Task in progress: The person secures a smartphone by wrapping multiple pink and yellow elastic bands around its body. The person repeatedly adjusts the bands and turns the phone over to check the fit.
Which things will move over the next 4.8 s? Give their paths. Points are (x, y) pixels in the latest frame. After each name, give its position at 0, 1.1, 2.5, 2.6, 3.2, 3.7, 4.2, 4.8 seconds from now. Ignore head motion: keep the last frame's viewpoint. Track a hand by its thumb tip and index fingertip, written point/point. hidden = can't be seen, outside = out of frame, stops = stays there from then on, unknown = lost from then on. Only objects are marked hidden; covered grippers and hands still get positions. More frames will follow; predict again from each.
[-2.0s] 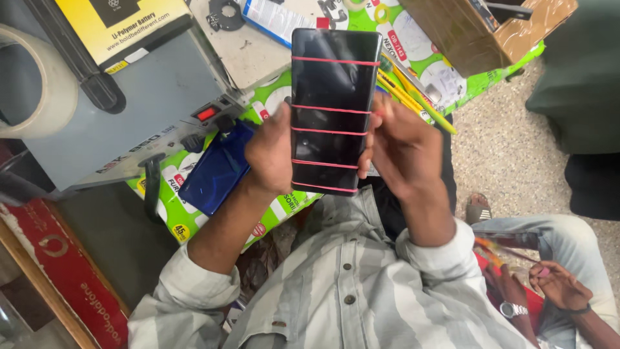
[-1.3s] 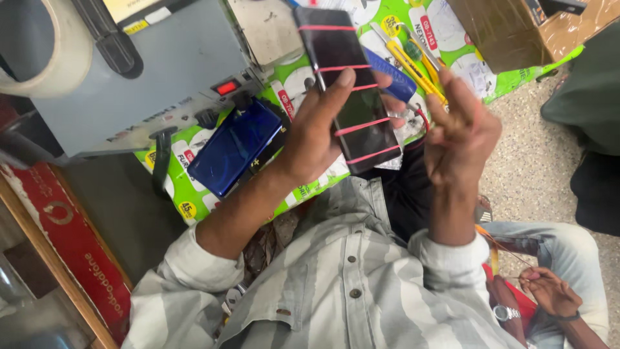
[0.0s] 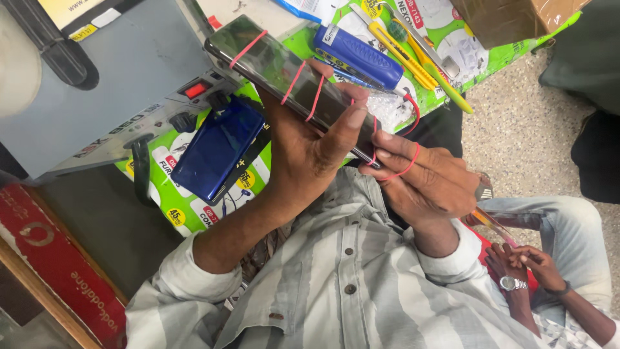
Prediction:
black smartphone: (294, 87) (301, 57) (314, 70) (316, 70) (315, 75) (329, 72) (346, 95) (386, 120)
pink rubber band: (405, 164) (323, 138) (331, 147) (332, 145) (331, 147) (337, 148) (342, 169) hidden
yellow rubber band: hidden hidden (337, 69) (341, 70) (339, 71) (369, 72) (398, 111) (425, 106)
yellow rubber band: hidden hidden (381, 52) (379, 52) (392, 12) hidden hidden hidden
left hand: (361, 115)/(317, 77) (303, 44)/(294, 7) (342, 66)/(343, 51) (343, 67)/(343, 52) (341, 66)/(342, 56) (355, 78)/(352, 65) (361, 107)/(367, 95) (374, 140)/(374, 97)
right hand: (363, 163)/(386, 147) outside (401, 57)/(396, 53) (401, 49)/(397, 46) (406, 22)/(410, 11) (368, 79)/(375, 71) (404, 116)/(391, 80) (393, 152)/(396, 59)

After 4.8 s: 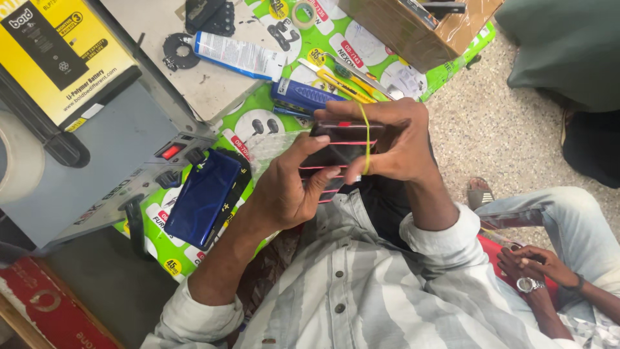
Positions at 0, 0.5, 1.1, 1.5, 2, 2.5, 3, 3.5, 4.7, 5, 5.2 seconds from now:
black smartphone: (337, 155) (308, 148) (332, 154) (300, 138) (301, 134) (302, 133) (271, 131) (232, 119) (280, 132) stops
pink rubber band: hidden hidden hidden hidden hidden hidden (295, 198) (276, 175) (297, 188) stops
yellow rubber band: (366, 139) (333, 156) (358, 137) (314, 134) (311, 129) (312, 127) (288, 127) (247, 110) (267, 133) stops
yellow rubber band: hidden hidden hidden hidden hidden hidden hidden hidden (319, 112) (307, 116) (308, 116)
left hand: (335, 172)/(320, 140) (308, 161)/(267, 156) (330, 162)/(290, 104) (303, 137)/(252, 89) (258, 140)/(246, 90) (238, 153)/(263, 93) (207, 117)/(296, 112) (167, 113)/(249, 91) (296, 118)/(284, 97) (302, 122)/(295, 111) (302, 122)/(296, 111)
right hand: (348, 180)/(336, 106) (319, 224)/(308, 180) (335, 166)/(332, 110) (359, 126)/(341, 121) (316, 195)/(310, 142) (318, 191)/(310, 138) (351, 150)/(315, 152) (351, 69)/(353, 64) (333, 110)/(325, 111) (319, 114)/(315, 114) (318, 112)/(312, 111)

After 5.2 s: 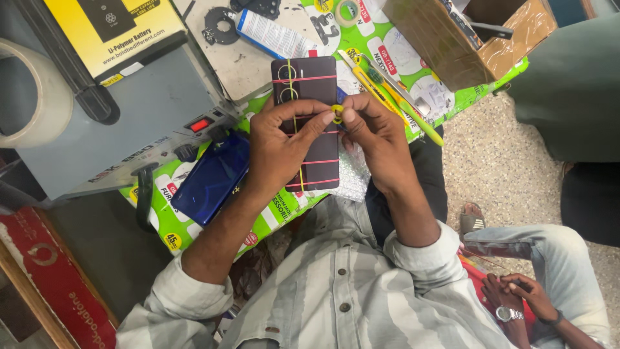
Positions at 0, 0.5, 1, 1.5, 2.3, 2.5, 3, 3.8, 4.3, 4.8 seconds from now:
black smartphone: (307, 123) (300, 110) (343, 156) (330, 157) (334, 171) (330, 172) (336, 165) (307, 158) (288, 145) (293, 143)
pink rubber band: (315, 182) (321, 188) (328, 195) (336, 202) hidden hidden hidden hidden hidden hidden
yellow rubber band: (295, 123) (292, 98) (304, 126) (316, 153) (318, 159) (319, 158) (309, 161) (292, 165) (276, 159) (303, 153)
yellow rubber band: (337, 114) (336, 141) (445, 139) (388, 134) (367, 138) (359, 141) (349, 150) (324, 157) (301, 143) (290, 137)
left hand: (331, 120)/(327, 109) (321, 125)/(321, 112) (336, 160)/(333, 150) (349, 147)/(320, 104) (342, 150)/(339, 132) (343, 155)/(341, 136) (337, 155)/(343, 138) (302, 141)/(280, 130) (270, 128)/(238, 123) (243, 132)/(236, 81)
right hand: (347, 113)/(340, 111) (358, 162)/(354, 166) (417, 157)/(418, 100) (370, 174)/(364, 91) (352, 161)/(344, 116) (346, 164)/(339, 126) (341, 171)/(336, 143) (327, 203)/(328, 179) (319, 185)/(329, 172) (343, 188)/(349, 176)

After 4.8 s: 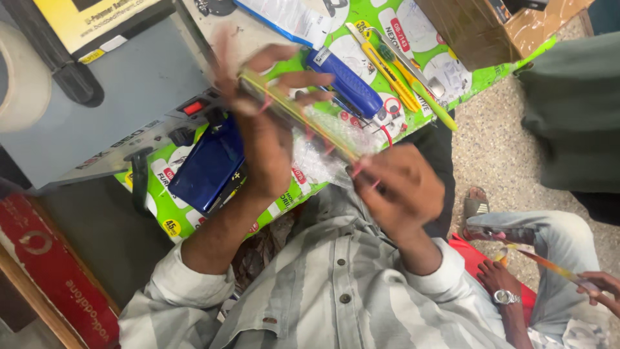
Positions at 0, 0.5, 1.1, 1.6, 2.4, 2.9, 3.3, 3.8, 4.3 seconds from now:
black smartphone: (298, 118) (321, 126) (313, 122) (326, 122) (328, 126) (316, 122) (279, 125) (332, 23) (342, 25)
yellow rubber band: (309, 130) (334, 125) (328, 119) (341, 119) (342, 122) (344, 92) (347, 63) (350, 21) (359, 23)
yellow rubber band: (295, 111) (309, 128) (305, 124) (317, 123) (319, 127) (319, 96) (319, 68) (319, 25) (328, 27)
left hand: (242, 102)/(236, 43) (238, 70)/(335, 52) (239, 77)/(319, 56) (257, 78)/(326, 63) (263, 79)/(342, 79) (253, 83)/(310, 68) (262, 135)/(259, 97) (312, 98)/(297, 7) (313, 103)/(303, 6)
right hand: (350, 171)/(358, 158) (397, 173)/(389, 133) (367, 184)/(361, 123) (335, 183)/(356, 123) (341, 185)/(355, 129) (314, 183)/(345, 109) (313, 158)/(300, 99) (367, 86)/outside (346, 113)/outside

